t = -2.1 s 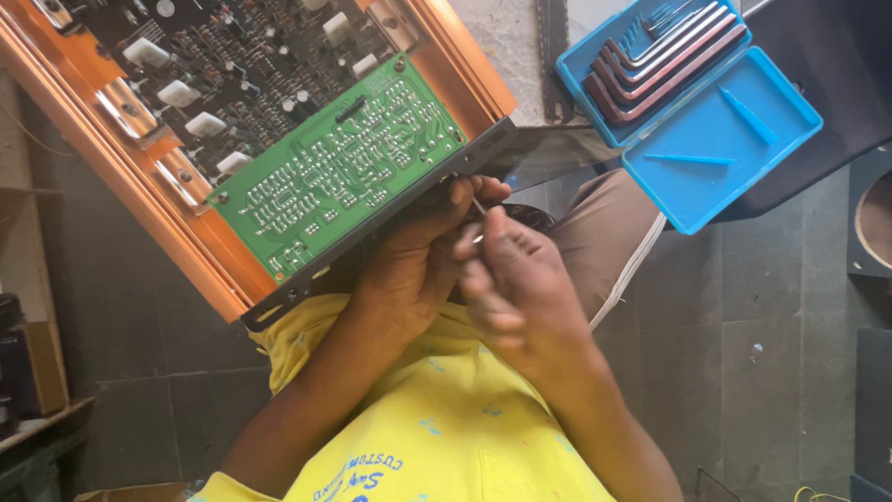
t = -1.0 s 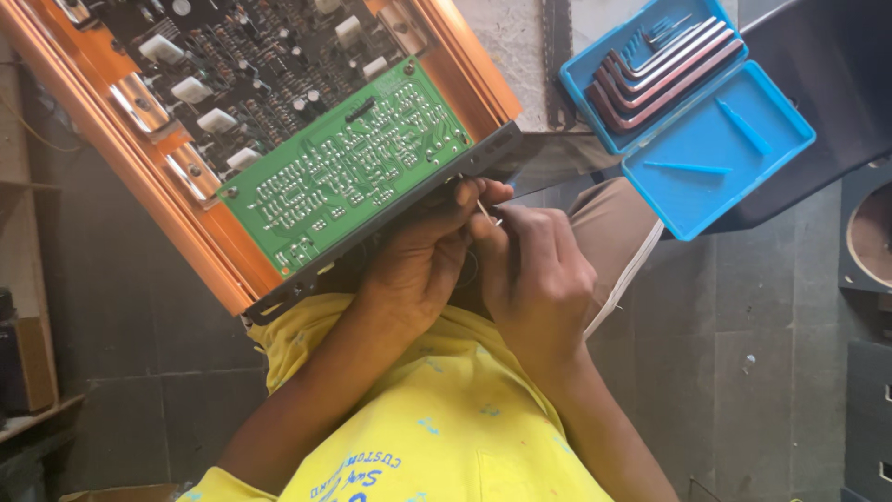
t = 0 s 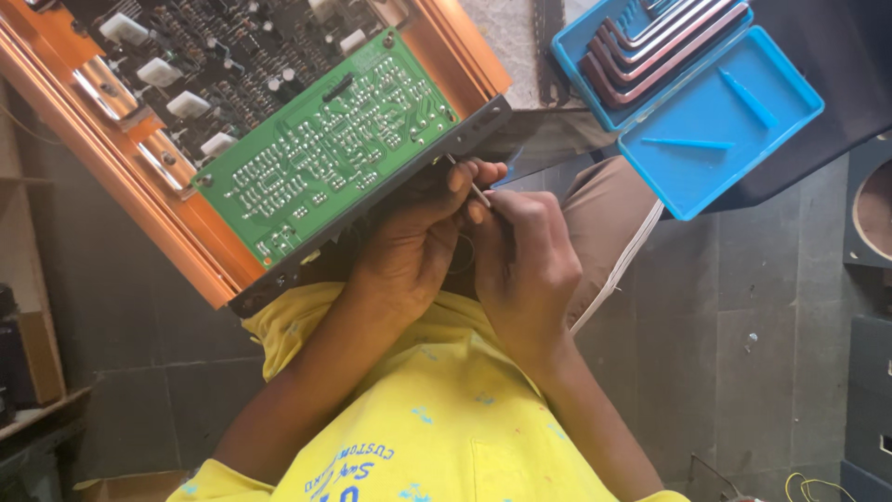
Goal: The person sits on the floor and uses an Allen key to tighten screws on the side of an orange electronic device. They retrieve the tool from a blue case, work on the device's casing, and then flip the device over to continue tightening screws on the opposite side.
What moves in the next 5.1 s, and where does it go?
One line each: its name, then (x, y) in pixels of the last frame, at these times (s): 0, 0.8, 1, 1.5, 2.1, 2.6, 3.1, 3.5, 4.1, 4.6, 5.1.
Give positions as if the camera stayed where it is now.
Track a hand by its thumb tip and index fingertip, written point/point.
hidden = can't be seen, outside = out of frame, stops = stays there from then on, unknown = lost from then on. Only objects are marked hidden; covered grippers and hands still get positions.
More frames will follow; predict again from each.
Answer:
small silver Allen key: (475, 190) (473, 187) (480, 193) (480, 187) (480, 190) (469, 176) (469, 178) (484, 174) (518, 144) (527, 150) (523, 160)
left hand: (455, 183)/(466, 171) (450, 173)/(469, 166) (449, 181)/(464, 169) (453, 172)/(468, 166) (450, 174)/(469, 165) (451, 179)/(464, 168) (458, 186)/(467, 172) (468, 165)/(485, 160) (509, 180)/(521, 186) (501, 177)/(493, 214) (510, 178)/(500, 223)
right hand: (477, 206)/(496, 200) (477, 206)/(476, 204) (470, 222)/(494, 200) (478, 203)/(502, 194) (457, 212)/(492, 192) (474, 185)/(491, 198) (488, 181)/(488, 202) (493, 180)/(497, 174) (553, 163)/(571, 147) (550, 145)/(536, 119) (555, 141)/(544, 116)

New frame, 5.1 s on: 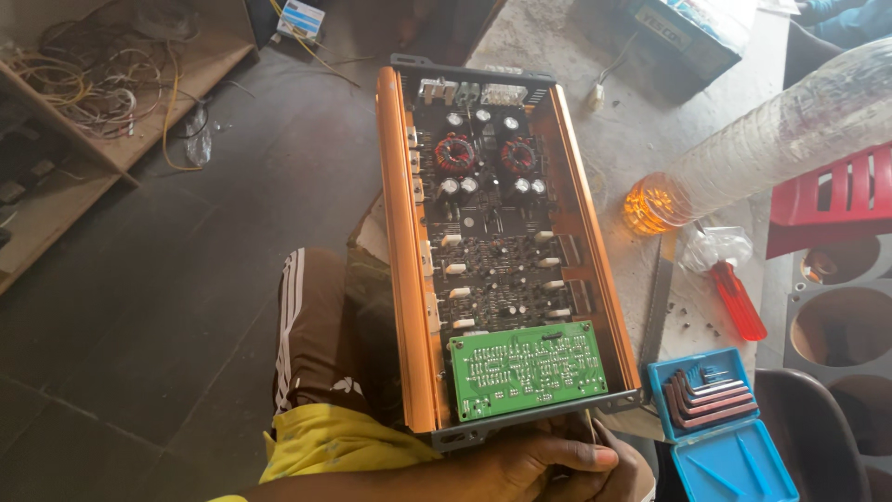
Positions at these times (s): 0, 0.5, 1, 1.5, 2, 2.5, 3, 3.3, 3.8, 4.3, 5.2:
small silver Allen key: (594, 432) (589, 429) (581, 419) (575, 456) (555, 491) (551, 484) (543, 475) hidden hidden hidden outside
left hand: (605, 451)/(587, 480) (601, 460)/(602, 481) (587, 439)/(597, 448) (548, 430)/(546, 445) (741, 322)/(765, 319) (645, 288)/(657, 288) (623, 322)/(637, 297) (691, 363)/(702, 340) (553, 431)/(551, 411) outside outside/(508, 488)
right hand: (607, 425)/(602, 401) (601, 433)/(601, 411) (597, 438)/(596, 418) (583, 490)/(587, 476) outside/(563, 493) (549, 496)/(560, 490) (547, 491)/(555, 491) (563, 478)/(575, 472) (578, 472)/(580, 471) outside outside

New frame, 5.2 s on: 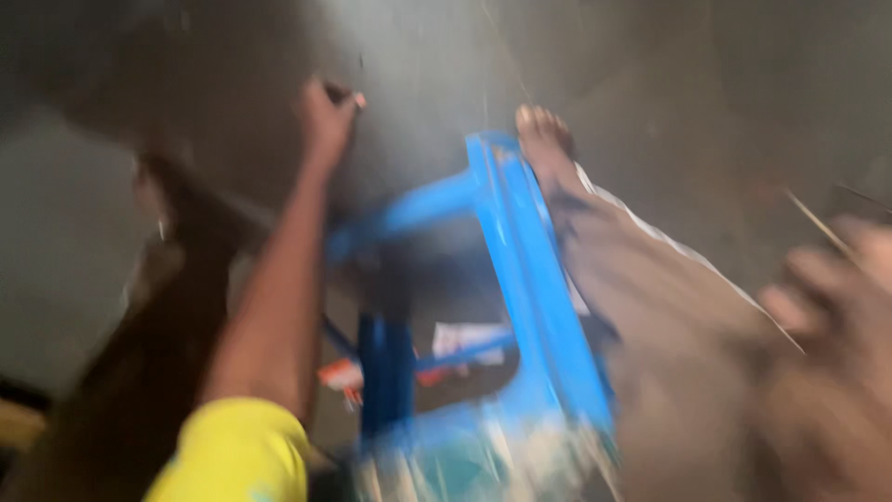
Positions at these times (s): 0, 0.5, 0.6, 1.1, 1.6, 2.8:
small silver Allen key: (825, 230) (724, 181) (713, 176) outside hidden outside
left hand: (413, 19)/(368, 4) outside (385, 21)/(363, 22) (306, 232)/(284, 215) unknown
right hand: outside/(569, 9) outside outside/(591, 1) outside unknown

